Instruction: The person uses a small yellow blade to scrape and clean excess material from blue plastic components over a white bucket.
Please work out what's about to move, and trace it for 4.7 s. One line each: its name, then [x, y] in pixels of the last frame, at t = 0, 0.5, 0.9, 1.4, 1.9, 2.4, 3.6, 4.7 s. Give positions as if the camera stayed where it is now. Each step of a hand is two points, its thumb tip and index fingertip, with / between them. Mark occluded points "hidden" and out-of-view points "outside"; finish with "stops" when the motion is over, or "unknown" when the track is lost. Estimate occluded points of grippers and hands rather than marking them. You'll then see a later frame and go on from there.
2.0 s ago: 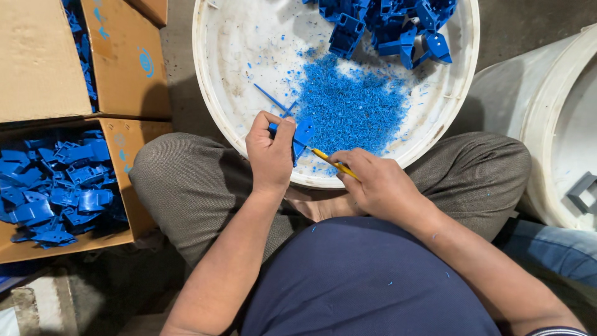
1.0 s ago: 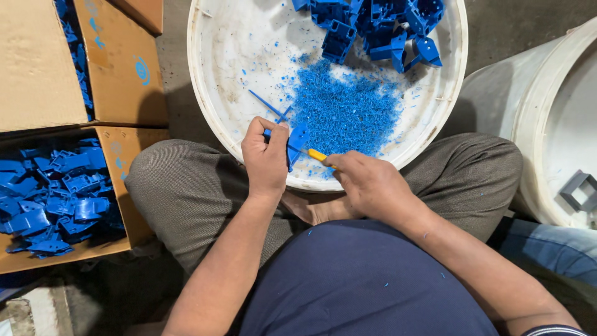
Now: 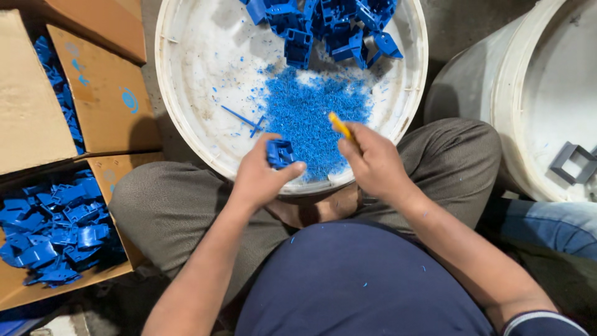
small yellow utility knife: [340, 127] [315, 185] [313, 186] [312, 185] [310, 181] [311, 171] [317, 176] [320, 172]
blue plastic housing component: [281, 154] [292, 178] [294, 180] [293, 178] [289, 172] [293, 172] [289, 172] [294, 173]
left hand: [304, 172]/[283, 138] [307, 206]/[305, 169] [306, 204]/[304, 170] [310, 199]/[305, 167] [313, 192]/[300, 163] [322, 182]/[298, 158] [311, 191]/[301, 159] [306, 180]/[297, 152]
right hand: [340, 142]/[338, 127] [323, 190]/[322, 178] [321, 193]/[321, 178] [320, 192]/[318, 177] [320, 186]/[314, 171] [322, 183]/[315, 167] [323, 181]/[323, 174] [325, 174]/[329, 174]

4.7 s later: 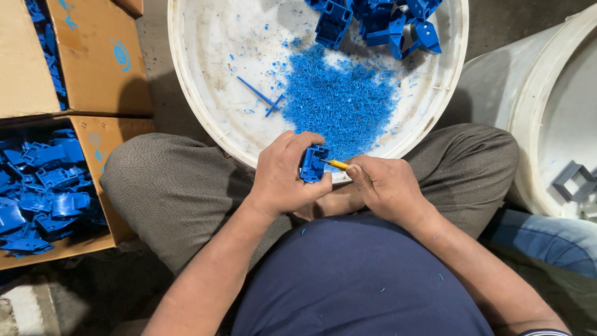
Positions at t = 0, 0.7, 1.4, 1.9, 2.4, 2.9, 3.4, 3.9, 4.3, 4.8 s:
blue plastic housing component: [314, 163] [315, 167] [313, 162] [318, 170] [321, 172] [313, 162] [320, 167] [326, 168] [309, 163] [313, 170]
left hand: [326, 173]/[320, 142] [326, 177]/[324, 149] [341, 176]/[317, 144] [347, 180]/[321, 147] [345, 181]/[325, 149] [342, 171]/[320, 141] [347, 180]/[321, 145] [356, 178]/[327, 143] [338, 181]/[322, 144] [343, 191]/[327, 156]
right hand: [347, 168]/[347, 168] [345, 171]/[350, 174] [348, 171]/[334, 147] [341, 167]/[341, 171] [340, 173]/[335, 170] [345, 174]/[333, 157] [347, 175]/[339, 155] [345, 171]/[334, 159] [348, 169]/[340, 151] [353, 178]/[339, 156]

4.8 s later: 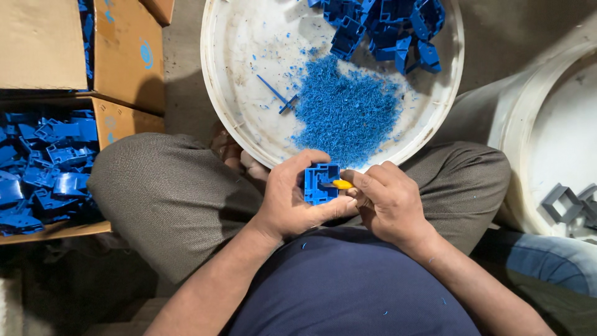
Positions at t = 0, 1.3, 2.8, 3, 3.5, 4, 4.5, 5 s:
left hand: [350, 206]/[335, 171] [348, 200]/[332, 172] [337, 210]/[337, 172] [341, 212]/[339, 176] [342, 195]/[333, 164] [339, 201]/[334, 167] [337, 206]/[332, 171] [338, 210]/[338, 170]
right hand: [356, 195]/[344, 172] [351, 190]/[345, 173] [344, 197]/[345, 180] [346, 198]/[344, 183] [347, 190]/[343, 177] [345, 188]/[345, 184] [342, 199]/[350, 194] [347, 199]/[352, 192]

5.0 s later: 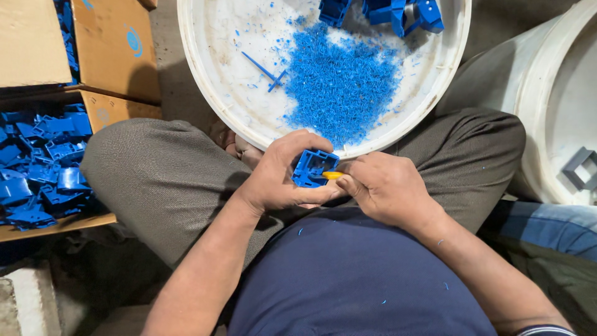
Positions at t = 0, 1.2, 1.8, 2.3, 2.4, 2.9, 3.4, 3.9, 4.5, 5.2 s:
small yellow utility knife: [333, 175] [334, 176] [337, 178] [331, 184] [332, 183] [335, 173] [359, 161] [382, 151] [369, 153] [352, 125]
blue plastic housing component: [315, 169] [315, 171] [312, 173] [313, 174] [313, 174] [311, 172] [311, 165] [320, 176] [316, 168] [310, 143]
left hand: [332, 194]/[330, 153] [332, 202]/[326, 157] [328, 206]/[326, 160] [327, 204]/[327, 161] [328, 205]/[328, 160] [331, 202]/[325, 158] [334, 197]/[321, 147] [339, 192]/[318, 146] [318, 176]/[313, 140] [321, 168]/[299, 126]
right hand: [342, 182]/[348, 175] [339, 180]/[346, 176] [342, 183]/[344, 175] [336, 191]/[347, 186] [337, 190]/[347, 184] [341, 177]/[347, 177] [350, 170]/[352, 158] [367, 164]/[362, 153] [349, 169]/[346, 155] [337, 141]/[335, 128]

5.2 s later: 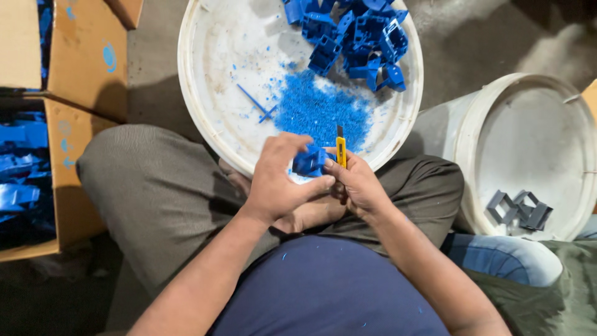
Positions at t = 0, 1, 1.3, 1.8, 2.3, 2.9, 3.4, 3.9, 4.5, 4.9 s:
small yellow utility knife: [341, 151] [339, 174] [335, 178] [332, 180] [340, 173] [343, 172] [341, 170] [332, 176] [331, 176] [346, 187]
blue plastic housing component: [310, 161] [303, 180] [304, 180] [303, 181] [300, 183] [302, 179] [297, 177] [307, 168] [304, 170] [299, 173]
left hand: [324, 180]/[308, 143] [309, 160]/[311, 156] [313, 164]/[314, 161] [313, 164]/[313, 161] [303, 149]/[308, 156] [303, 154]/[307, 161] [301, 148]/[303, 150] [310, 165]/[311, 145] [311, 166]/[313, 147] [309, 161]/[298, 140]
right hand: [329, 163]/[325, 153] [318, 184]/[329, 169] [314, 186]/[334, 181] [311, 185]/[331, 184] [314, 187]/[328, 176] [324, 177]/[325, 172] [323, 186]/[326, 163] [311, 189]/[335, 185] [314, 189]/[335, 186] [329, 185]/[331, 184]

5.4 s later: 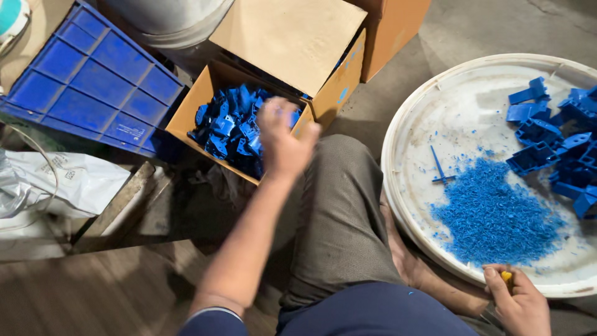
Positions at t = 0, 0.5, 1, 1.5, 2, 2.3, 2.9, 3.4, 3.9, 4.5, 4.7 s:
small yellow utility knife: [506, 277] [504, 286] [553, 181] [564, 188] [502, 253] [490, 249] [464, 248] [461, 249] [458, 254] [448, 265] [447, 264]
blue plastic housing component: [532, 159] [532, 159] [538, 164] [545, 184] [472, 239] [459, 240] [443, 244] stops
left hand: [316, 124]/[298, 109] [475, 217]/[462, 203] [477, 231]/[467, 215] [479, 217]/[470, 187] [460, 232]/[470, 224] [453, 233]/[465, 229] [451, 218]/[450, 221] [446, 221]/[449, 220] stops
right hand: [489, 273]/[486, 269] [492, 278]/[497, 272] [539, 179]/[562, 173] [544, 187]/[558, 192] [487, 259]/[490, 247] [491, 255]/[483, 238] [428, 263]/[457, 243] [425, 265]/[454, 247] [423, 261]/[458, 261] [425, 258]/[451, 271] [426, 257]/[451, 272]

